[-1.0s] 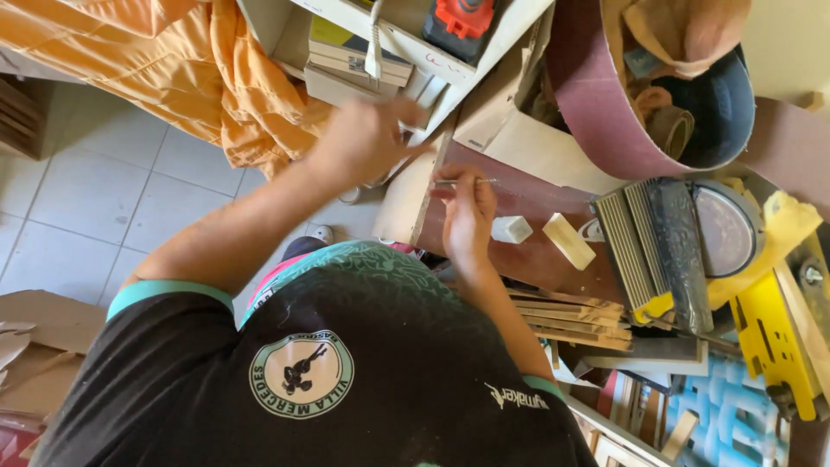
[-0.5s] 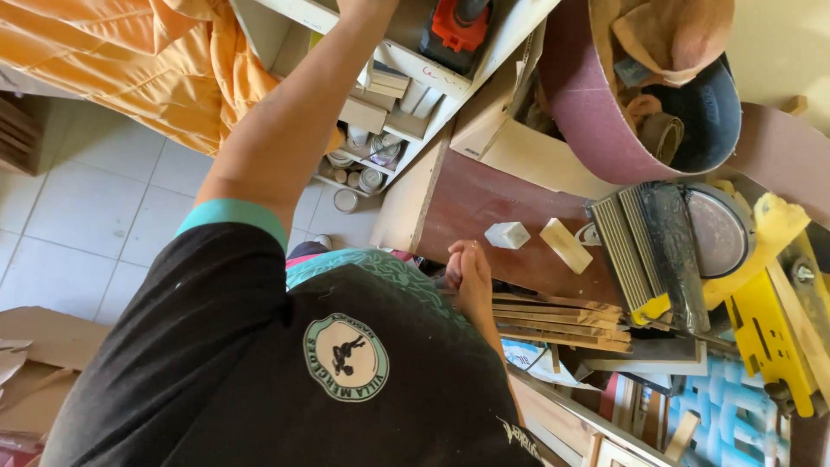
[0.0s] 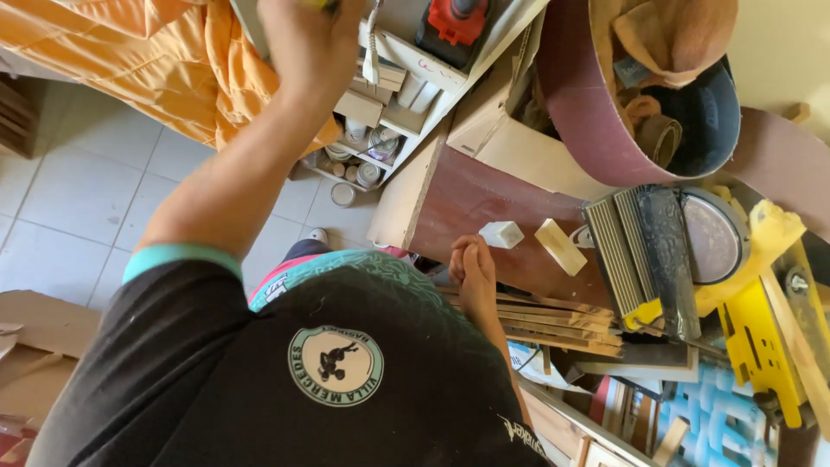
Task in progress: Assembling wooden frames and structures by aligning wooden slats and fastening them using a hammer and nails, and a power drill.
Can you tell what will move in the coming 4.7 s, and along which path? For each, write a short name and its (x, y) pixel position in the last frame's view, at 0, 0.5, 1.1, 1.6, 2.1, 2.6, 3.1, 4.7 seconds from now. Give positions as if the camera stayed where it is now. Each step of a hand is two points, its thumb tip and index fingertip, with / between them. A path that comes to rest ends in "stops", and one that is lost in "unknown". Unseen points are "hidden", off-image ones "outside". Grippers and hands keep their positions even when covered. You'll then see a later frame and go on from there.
yellow and black cordless drill: (319, 5) (335, 151) (423, 191) (387, 251) (376, 393) outside outside outside
thin metal drill bit: (515, 189) (557, 193) (569, 257) (462, 413) outside outside outside outside
left hand: outside/(338, 1) (358, 190)/(368, 173) (420, 228)/(433, 229) (359, 290)/(350, 291) (343, 417)/(331, 412) (344, 465)/outside outside outside/(362, 463)
right hand: (475, 241)/(455, 248) (580, 194)/(557, 185) (593, 278)/(572, 253) (481, 453)/(474, 418) outside outside outside outside

